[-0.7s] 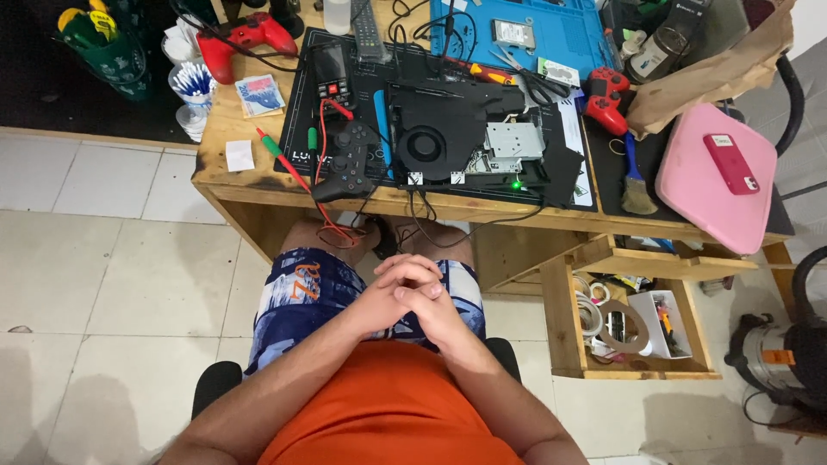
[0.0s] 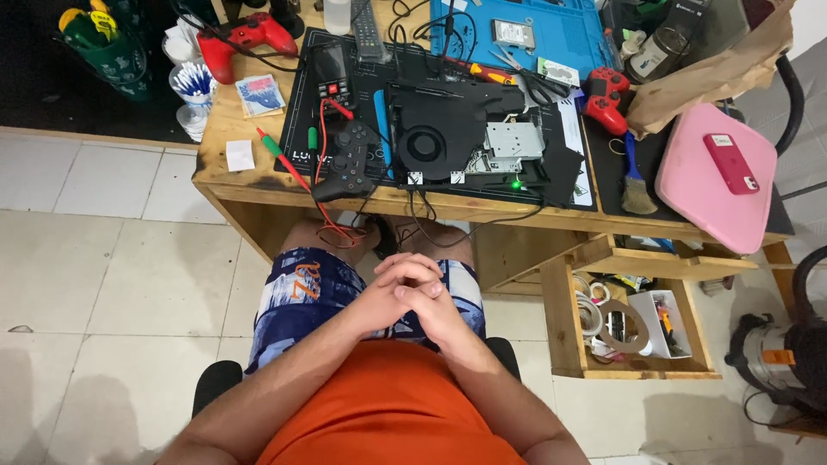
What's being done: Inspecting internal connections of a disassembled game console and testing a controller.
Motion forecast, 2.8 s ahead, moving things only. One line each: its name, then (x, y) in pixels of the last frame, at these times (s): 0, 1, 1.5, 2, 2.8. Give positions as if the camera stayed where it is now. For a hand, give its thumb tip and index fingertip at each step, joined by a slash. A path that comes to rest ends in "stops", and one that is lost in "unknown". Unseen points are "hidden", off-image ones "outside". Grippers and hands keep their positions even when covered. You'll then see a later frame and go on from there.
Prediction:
right hand: (392, 288)/(378, 276) (391, 288)/(380, 277) (390, 288)/(377, 275) (392, 289)/(379, 278) (397, 151)/(411, 109)

